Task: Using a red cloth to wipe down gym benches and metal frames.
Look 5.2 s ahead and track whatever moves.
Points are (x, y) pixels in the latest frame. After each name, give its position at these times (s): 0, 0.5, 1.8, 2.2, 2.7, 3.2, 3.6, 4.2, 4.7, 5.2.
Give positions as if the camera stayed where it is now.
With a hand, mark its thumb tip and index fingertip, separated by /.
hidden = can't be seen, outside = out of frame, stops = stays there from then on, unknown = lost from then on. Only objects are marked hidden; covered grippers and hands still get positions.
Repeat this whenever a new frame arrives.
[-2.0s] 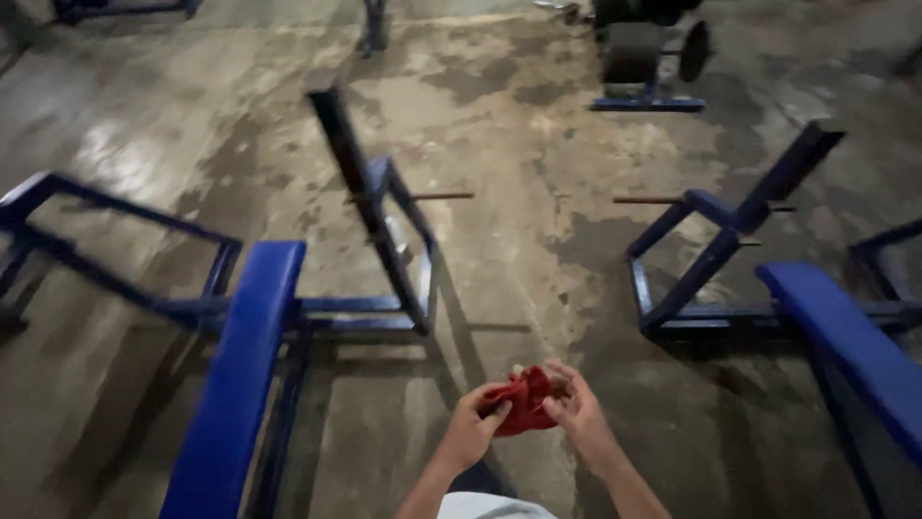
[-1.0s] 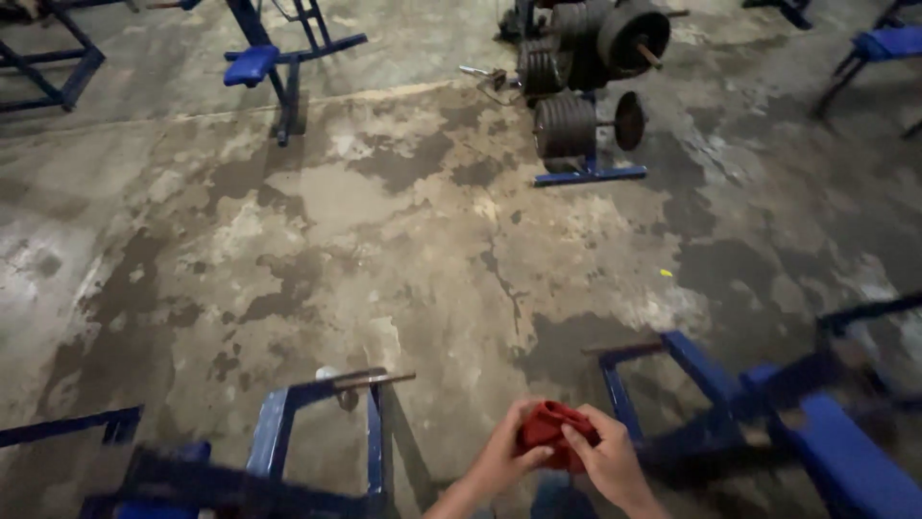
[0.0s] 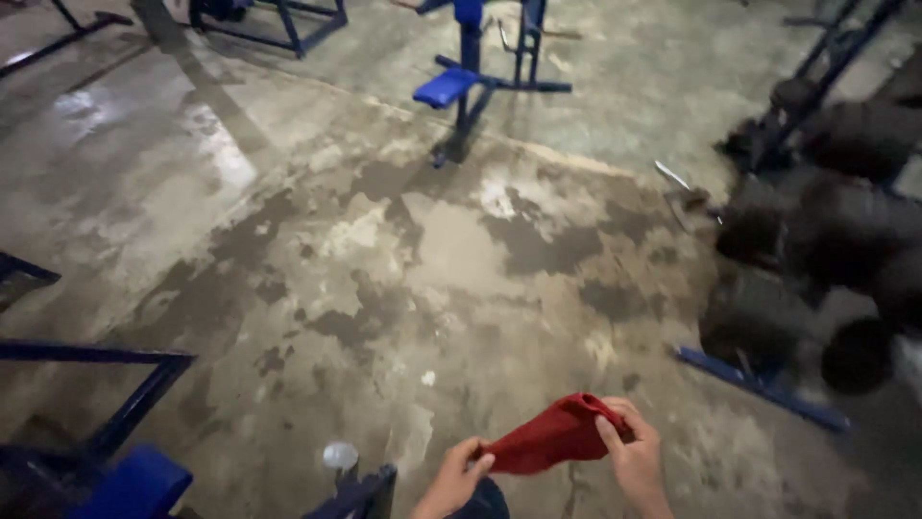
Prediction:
red cloth: (555, 435) (478, 279) (285, 115) (237, 123) (126, 92) outside outside outside outside outside
left hand: (492, 451)/(490, 443) (421, 280)/(426, 282) (235, 142)/(240, 144) (195, 148)/(200, 149) (116, 134)/(109, 133) outside outside outside outside outside
right hand: (600, 413)/(600, 407) (525, 247)/(525, 243) (313, 80)/(314, 75) (255, 94)/(255, 92) (136, 53)/(133, 55) outside outside outside outside outside

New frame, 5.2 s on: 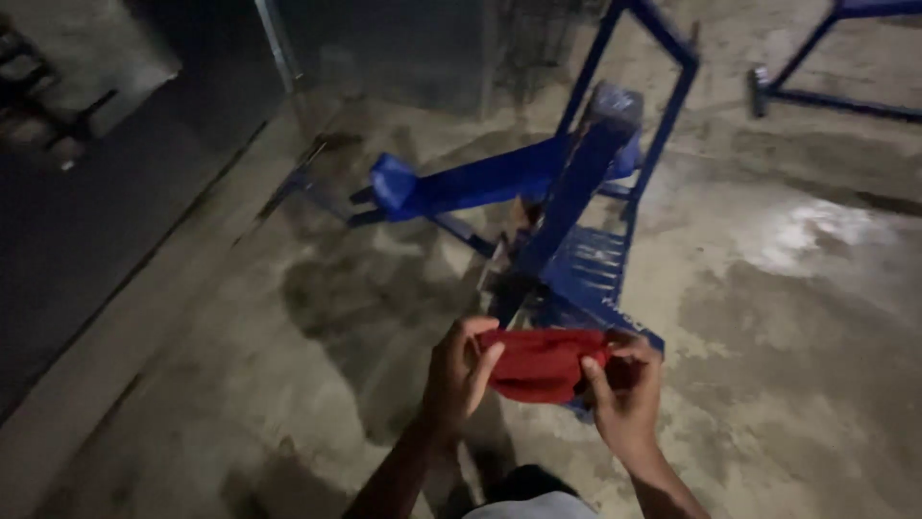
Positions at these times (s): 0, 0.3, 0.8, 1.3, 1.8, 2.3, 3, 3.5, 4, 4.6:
red cloth: (545, 363) (610, 215) (585, 125) (549, 200) (533, 193) (582, 100) (495, 165) (512, 119) (581, 82) (567, 129)
left hand: (498, 340)/(497, 323) (560, 189)/(562, 169) (573, 108)/(565, 94) (538, 134)/(552, 101) (549, 131)/(576, 106) (545, 132)/(570, 129) (494, 180)/(514, 182) (485, 96)/(525, 110) (562, 66)/(633, 60) (554, 144)/(639, 80)
right hand: (591, 358)/(616, 350) (669, 216)/(708, 224) (583, 117)/(650, 61) (552, 199)/(620, 190) (527, 199)/(593, 192) (567, 119)/(630, 83) (469, 145)/(538, 147) (503, 150)/(558, 150) (539, 123)/(619, 133) (491, 170)/(566, 209)

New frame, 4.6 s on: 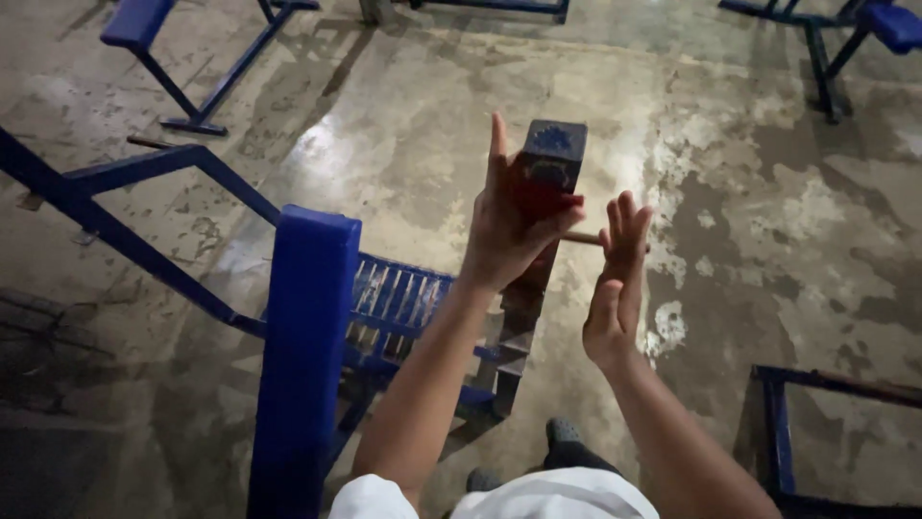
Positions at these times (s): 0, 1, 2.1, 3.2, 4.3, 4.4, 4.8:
red cloth: (540, 199) (519, 242) (545, 164) (523, 226) (543, 256) (539, 239) (575, 131)
left hand: (578, 209)/(500, 116) (548, 242)/(509, 182) (559, 160)/(531, 83) (556, 274)/(576, 226) (524, 275)/(523, 214) (515, 265)/(511, 204) (520, 248)/(504, 189)
right hand: (612, 283)/(649, 206) (567, 312)/(588, 234) (536, 279)/(581, 210) (554, 283)/(579, 244) (556, 271)/(558, 217) (548, 245)/(562, 197) (602, 83)/(568, 75)

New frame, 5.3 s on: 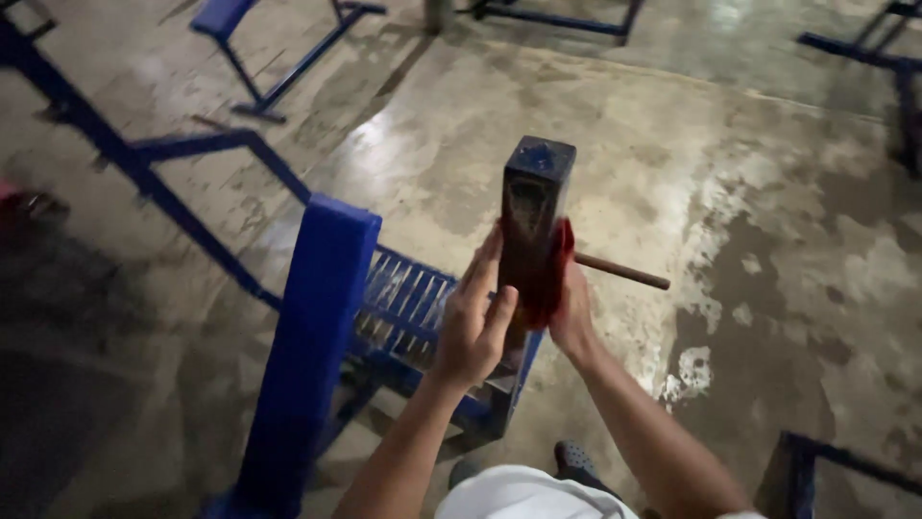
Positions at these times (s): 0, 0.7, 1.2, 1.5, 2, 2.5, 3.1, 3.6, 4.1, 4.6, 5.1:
red cloth: (550, 277) (545, 307) (547, 319) (544, 281) (569, 242) (555, 269) (551, 299) (553, 246) (572, 249) (563, 249) (569, 244)
left hand: (511, 284)/(499, 229) (573, 277)/(515, 236) (592, 283)/(520, 243) (611, 270)/(528, 235) (596, 242)/(521, 252) (545, 256)/(493, 283) (579, 250)/(516, 254) (648, 256)/(639, 227) (577, 231)/(558, 221) (567, 222)/(558, 230) (563, 232)/(555, 233)
right hand: (542, 260)/(556, 217) (543, 281)/(518, 268) (542, 304)/(533, 284) (533, 274)/(522, 276) (559, 236)/(551, 240) (558, 269)/(537, 256) (555, 296)/(533, 281) (551, 258)/(540, 240) (563, 228)/(551, 248) (558, 233)/(547, 249) (564, 233)/(558, 248)

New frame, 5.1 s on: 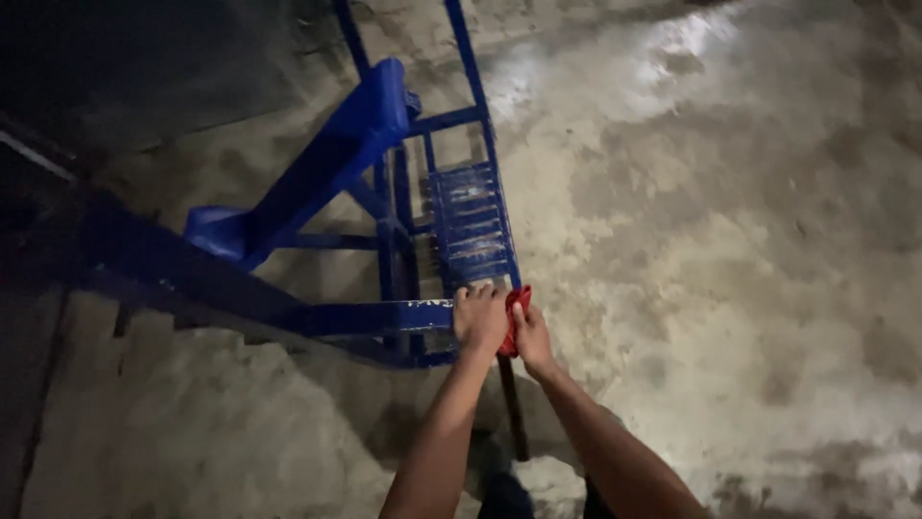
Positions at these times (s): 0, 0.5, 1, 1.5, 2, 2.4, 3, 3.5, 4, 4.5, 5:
red cloth: (514, 317) (561, 312) (566, 275) (589, 299) (621, 290) (507, 300) (523, 332) (514, 323) (493, 304) (527, 323) (510, 312)
left hand: (502, 301)/(502, 295) (514, 278)/(502, 284) (509, 275)/(498, 278) (539, 281)/(520, 269) (572, 313)/(569, 311) (485, 328)/(466, 319) (488, 322)/(458, 306) (507, 347)/(475, 327) (512, 335)/(479, 322) (520, 339)/(497, 332) (521, 341)/(504, 328)
right hand: (517, 303)/(507, 309) (567, 278)/(545, 293) (571, 243)/(552, 259) (597, 262)/(570, 284) (635, 259)/(604, 274) (526, 292)/(510, 291) (513, 337)/(509, 317) (502, 336)/(506, 306) (492, 311)/(496, 276) (518, 334)/(511, 323) (505, 320)/(513, 291)

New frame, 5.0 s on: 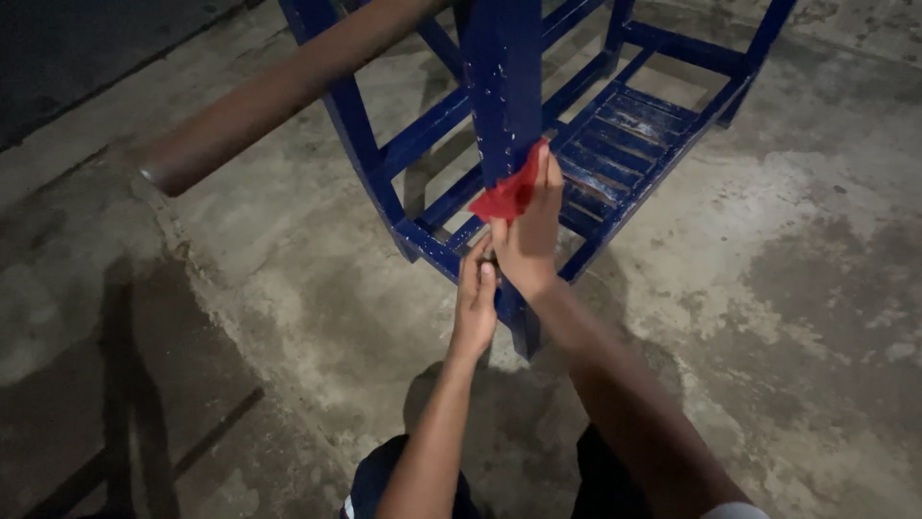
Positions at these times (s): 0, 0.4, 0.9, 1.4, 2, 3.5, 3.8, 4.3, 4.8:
red cloth: (511, 190) (511, 248) (508, 282) (464, 83) (457, 90) (508, 260) (513, 314) (514, 284) (508, 309)
left hand: (489, 264)/(489, 235) (499, 282)/(500, 270) (487, 277)/(487, 271) (409, 42)/(379, 36) (460, 89)/(474, 91) (534, 268)/(475, 247) (539, 308)/(487, 292) (542, 267)/(478, 254) (534, 313)/(487, 287)
right hand: (495, 202)/(548, 152) (491, 262)/(543, 215) (504, 310)/(545, 261) (521, 303)/(546, 269) (515, 315)/(529, 279) (555, 296)/(559, 267) (571, 295)/(574, 263) (574, 286)/(576, 267) (518, 328)/(512, 313)

